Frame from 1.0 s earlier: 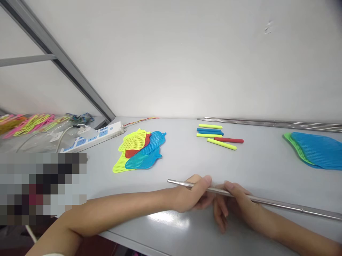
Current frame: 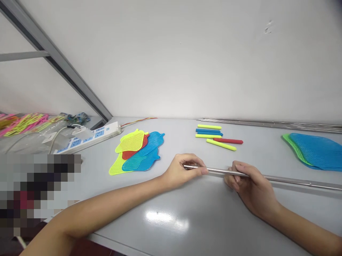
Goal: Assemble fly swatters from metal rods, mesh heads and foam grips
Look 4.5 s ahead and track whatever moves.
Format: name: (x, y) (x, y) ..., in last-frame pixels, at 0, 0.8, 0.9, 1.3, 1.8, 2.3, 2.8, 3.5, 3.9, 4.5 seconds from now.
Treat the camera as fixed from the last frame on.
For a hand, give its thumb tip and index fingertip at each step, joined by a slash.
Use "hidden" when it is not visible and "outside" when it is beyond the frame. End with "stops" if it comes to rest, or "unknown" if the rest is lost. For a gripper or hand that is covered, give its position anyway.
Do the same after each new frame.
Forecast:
silver metal rod: (262, 177) (264, 186) (265, 185) (265, 191) (265, 190) (266, 196) (266, 184) (254, 175) (252, 180) (259, 195)
left hand: (209, 172)/(205, 171) (202, 176)/(197, 181) (202, 179)/(197, 184) (204, 185)/(198, 190) (207, 187)/(201, 192) (207, 194)/(210, 200) (213, 186)/(205, 194) (215, 188)/(207, 192) (210, 189)/(204, 194) (209, 198)/(202, 201)
right hand: (236, 165)/(243, 181) (227, 168)/(226, 198) (228, 170)/(226, 201) (226, 177)/(222, 204) (226, 176)/(224, 204) (224, 181)/(222, 204) (222, 176)/(240, 194) (253, 155)/(258, 183) (236, 165)/(251, 190) (231, 179)/(244, 208)

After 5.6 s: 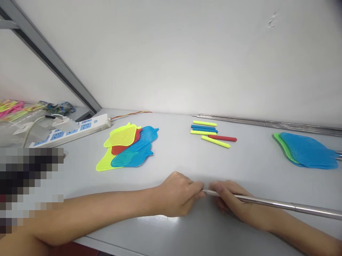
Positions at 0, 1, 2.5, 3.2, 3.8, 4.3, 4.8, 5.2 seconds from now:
silver metal rod: (251, 200) (251, 174) (251, 170) (252, 188) (251, 196) (258, 195) (256, 173) (260, 170)
left hand: (202, 195)/(194, 197) (204, 184)/(199, 191) (202, 177)/(195, 182) (201, 184)/(195, 188) (203, 193)/(197, 195) (204, 191)/(197, 193) (207, 193)/(202, 190) (202, 181)/(198, 188)
right hand: (212, 185)/(226, 208) (215, 167)/(223, 191) (216, 163)/(223, 185) (218, 173)/(219, 213) (211, 181)/(215, 224) (211, 179)/(215, 217) (215, 172)/(218, 203) (222, 169)/(225, 199)

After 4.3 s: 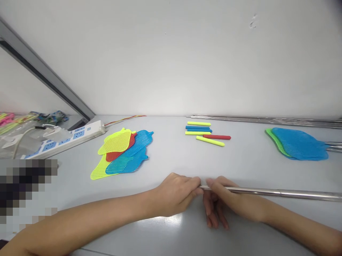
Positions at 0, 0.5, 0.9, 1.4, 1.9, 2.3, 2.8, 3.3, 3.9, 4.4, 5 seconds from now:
silver metal rod: (251, 191) (249, 170) (252, 167) (257, 182) (253, 196) (253, 195) (257, 172) (240, 150) (242, 155) (239, 162) (241, 157)
left hand: (200, 192)/(194, 195) (203, 193)/(199, 191) (198, 182)/(194, 189) (197, 180)/(192, 190) (197, 175)/(186, 189) (197, 175)/(186, 188) (196, 167)/(189, 183) (197, 167)/(193, 181) (210, 176)/(197, 193) (212, 181)/(197, 200) (206, 178)/(207, 199)
right hand: (206, 179)/(211, 217) (209, 172)/(214, 203) (215, 168)/(220, 198) (216, 176)/(220, 208) (211, 187)/(217, 215) (205, 182)/(213, 213) (205, 165)/(210, 186) (228, 136)/(230, 148) (240, 134)/(248, 152) (237, 139)/(245, 159) (234, 138)/(242, 157)

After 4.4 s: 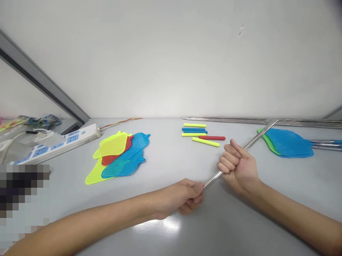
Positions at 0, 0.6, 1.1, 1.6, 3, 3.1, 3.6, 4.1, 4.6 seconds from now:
silver metal rod: (232, 161) (234, 156) (228, 158) (227, 157) (225, 178) (225, 178) (224, 180) (223, 182) (223, 183)
left hand: (208, 180)/(194, 200) (202, 177)/(203, 198) (202, 182)/(214, 187) (200, 182)/(209, 188) (202, 189)/(194, 213) (202, 189)/(195, 214) (202, 189)/(195, 214) (202, 190)/(196, 215) (204, 189)/(197, 216)
right hand: (231, 140)/(239, 158) (227, 139)/(235, 157) (240, 129)/(248, 139) (243, 128)/(252, 136) (242, 138)/(251, 160) stops

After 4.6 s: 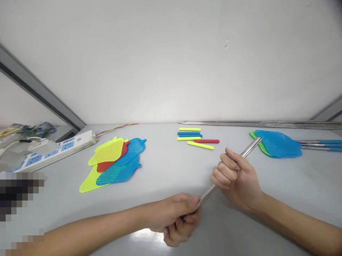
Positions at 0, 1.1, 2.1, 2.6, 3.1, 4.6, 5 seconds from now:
silver metal rod: (215, 186) (208, 178) (204, 183) (206, 191) (206, 196) (205, 193) (206, 189)
left hand: (197, 194)/(191, 220) (195, 185)/(188, 206) (195, 187)/(189, 206) (198, 194)/(188, 215) (199, 194)/(187, 217) (199, 194)/(191, 219) (197, 191)/(191, 213)
right hand: (226, 151)/(238, 172) (219, 143)/(228, 157) (220, 146)/(231, 157) (224, 153)/(234, 165) (226, 159)/(236, 172) (218, 158)/(229, 167) (223, 148)/(234, 157)

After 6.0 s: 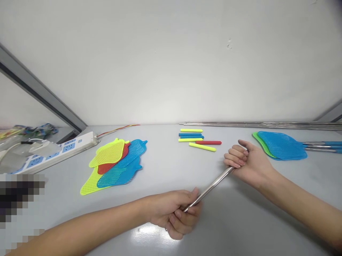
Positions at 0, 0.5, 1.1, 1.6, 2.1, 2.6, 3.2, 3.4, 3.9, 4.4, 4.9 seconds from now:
silver metal rod: (213, 185) (207, 195) (206, 197) (206, 197) (206, 191) (207, 185) (206, 189) (207, 188) (206, 191) stops
left hand: (197, 186)/(188, 211) (200, 191)/(190, 214) (201, 192)/(189, 214) (201, 192)/(189, 214) (199, 189)/(191, 211) (199, 192)/(196, 207) (201, 194)/(200, 212) (203, 195)/(202, 215) (203, 195)/(201, 216) stops
right hand: (236, 143)/(248, 155) (235, 150)/(246, 164) (232, 155)/(242, 170) (230, 155)/(241, 170) (224, 149)/(236, 161) (226, 145)/(233, 154) (222, 148)/(233, 158) stops

